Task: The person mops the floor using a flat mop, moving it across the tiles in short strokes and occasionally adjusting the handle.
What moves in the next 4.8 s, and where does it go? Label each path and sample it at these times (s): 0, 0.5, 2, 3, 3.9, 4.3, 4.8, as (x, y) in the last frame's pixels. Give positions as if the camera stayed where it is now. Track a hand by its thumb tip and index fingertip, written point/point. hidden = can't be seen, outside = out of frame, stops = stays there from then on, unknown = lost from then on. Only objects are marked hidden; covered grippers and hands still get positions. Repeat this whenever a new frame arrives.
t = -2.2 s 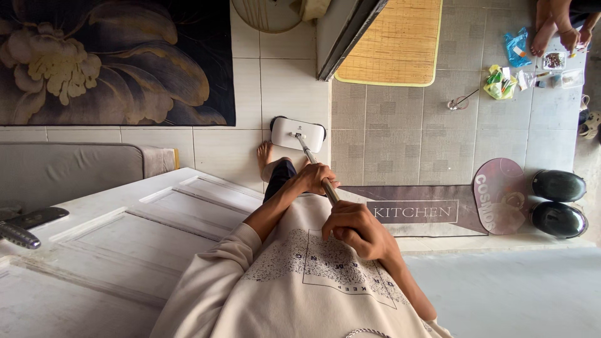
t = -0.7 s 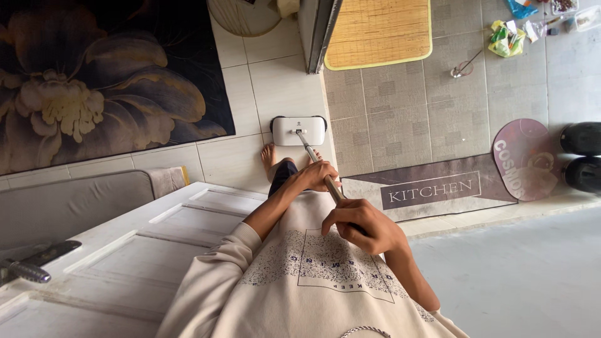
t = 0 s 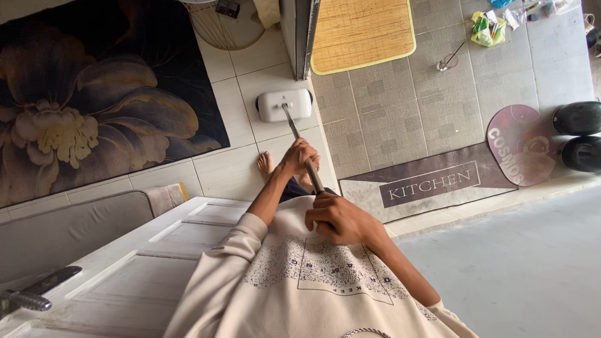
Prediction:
white flat mop with metal handle: (285, 107) (278, 88) (287, 92) (282, 97) (256, 54) (250, 73) (278, 124)
left hand: (318, 160)/(309, 164) (311, 158)/(305, 159) (303, 161)/(293, 162) (296, 159)/(286, 163) (290, 158)/(284, 139) (292, 159)/(280, 145) (322, 191)/(308, 186)
right hand: (324, 225)/(316, 227) (310, 221)/(299, 224) (296, 232)/(290, 233) (292, 240)/(285, 241) (279, 200)/(277, 203) (283, 201)/(276, 204) (311, 230)/(294, 229)

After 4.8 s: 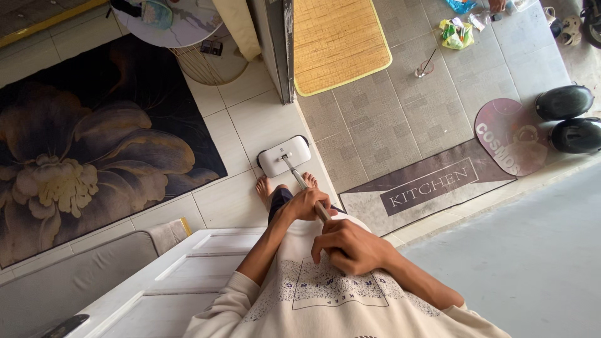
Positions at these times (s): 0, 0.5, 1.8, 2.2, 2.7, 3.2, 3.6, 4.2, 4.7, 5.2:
white flat mop with metal handle: (285, 157) (284, 157) (274, 140) (246, 93) (252, 97) (261, 134) (251, 132) (248, 116) (217, 115) (155, 78)
left hand: (336, 214)/(322, 211) (331, 200)/(322, 199) (335, 185)/(326, 189) (300, 165)/(299, 161) (319, 159)/(306, 159) (330, 174)/(311, 182) (318, 164)/(304, 171) (313, 148)/(300, 154) (286, 142)/(284, 147) (232, 131)/(226, 133)
right hand: (335, 257)/(318, 259) (340, 240)/(324, 241) (359, 241)/(356, 242) (320, 205)/(316, 207) (329, 191)/(321, 194) (336, 202)/(330, 204) (322, 186)/(321, 192) (314, 137)/(312, 151) (271, 116)/(271, 131) (185, 140)/(186, 146)

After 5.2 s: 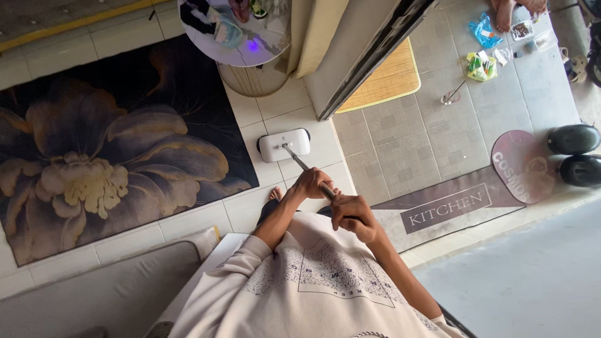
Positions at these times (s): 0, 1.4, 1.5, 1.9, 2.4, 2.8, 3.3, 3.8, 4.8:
white flat mop with metal handle: (285, 146) (284, 108) (278, 102) (266, 67) (263, 68) (286, 78) (294, 95) (304, 100) (315, 90)
left hand: (333, 188)/(325, 189) (320, 148)/(309, 152) (312, 143)/(306, 143) (280, 129)/(287, 97) (286, 134)/(304, 121) (278, 171)/(297, 160) (271, 169)/(276, 166) (281, 176)/(283, 173) (295, 141)/(299, 141)
right hand: (347, 225)/(339, 227) (316, 139)/(309, 153) (301, 129)/(295, 144) (283, 72)/(270, 97) (324, 137)/(303, 139) (301, 181)/(291, 164) (251, 151)/(252, 148) (286, 185)/(272, 177) (310, 122)/(297, 124)

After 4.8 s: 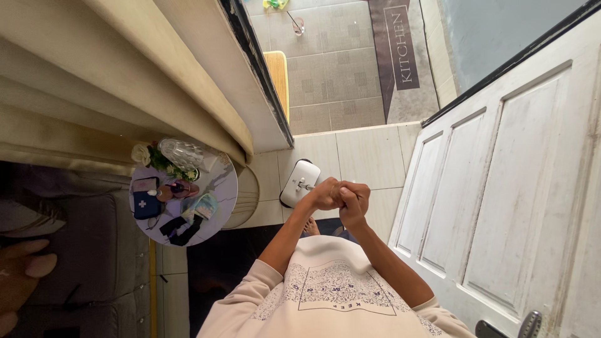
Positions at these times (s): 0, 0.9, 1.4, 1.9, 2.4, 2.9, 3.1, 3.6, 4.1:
white flat mop with metal handle: (300, 184) (294, 182) (299, 183) (313, 169) (320, 160) (317, 144) (312, 167) (291, 183) (282, 187)
left hand: (341, 205)/(341, 200) (345, 213)/(337, 209) (343, 216)/(341, 212) (363, 181)/(358, 181) (368, 176)/(362, 174) (383, 175)/(362, 161) (361, 185)/(355, 180) (371, 248)/(359, 259) (360, 299)/(348, 300)
right hand: (344, 191)/(344, 204) (352, 204)/(345, 215) (344, 218)/(342, 222) (372, 166)/(370, 182) (387, 154)/(379, 172) (355, 166)/(328, 159) (335, 181)/(316, 184) (311, 205)/(312, 210) (299, 212)/(303, 218)

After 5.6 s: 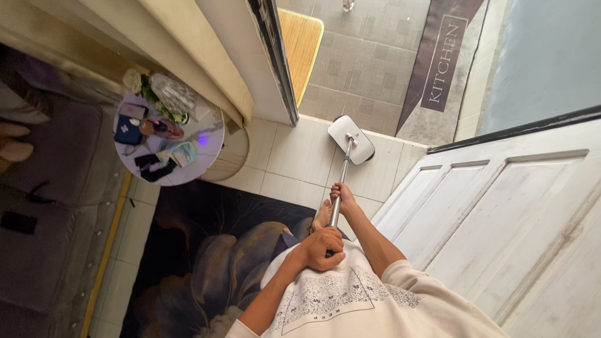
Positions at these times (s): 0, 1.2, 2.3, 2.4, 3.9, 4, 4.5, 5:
white flat mop with metal handle: (351, 140) (249, 205) (381, 157) (382, 156) (257, 169) (259, 164) (304, 169) (337, 153)
left hand: (341, 257)/(329, 257) (253, 328)/(250, 327) (354, 254)/(336, 249) (350, 252)/(333, 249) (288, 291)/(279, 294) (293, 286)/(282, 291) (310, 272)/(297, 274) (330, 263)/(313, 262)
right hand: (332, 178)/(335, 183) (256, 236)/(261, 239) (347, 185)/(351, 189) (345, 186)/(349, 190) (264, 205)/(267, 210) (266, 203)/(268, 206) (293, 200)/(296, 205) (316, 188)/(320, 192)

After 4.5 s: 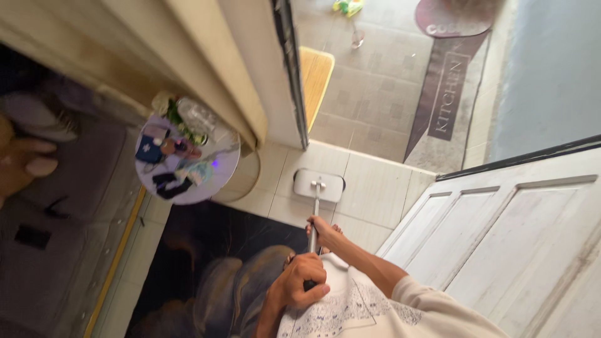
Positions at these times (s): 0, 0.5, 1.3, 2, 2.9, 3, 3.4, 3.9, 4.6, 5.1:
white flat mop with metal handle: (318, 186) (351, 172) (284, 214) (311, 208) (385, 177) (383, 184) (347, 212) (369, 204) (384, 191) (327, 235)
left hand: (326, 287)/(311, 288) (345, 279)/(327, 278) outside/(227, 332) (255, 314)/(244, 318) (318, 285)/(303, 287) (314, 292)/(297, 294) (285, 294)/(268, 299) (298, 308)/(289, 312) (317, 314)/(315, 312) outside
right hand: (305, 216)/(308, 221) (328, 205)/(331, 210) (262, 240)/(263, 243) (279, 239)/(278, 241) (335, 216)/(331, 220) (331, 220)/(328, 224) (300, 234)/(299, 239) (315, 233)/(312, 235) (335, 233)/(331, 238) (292, 260)/(293, 266)

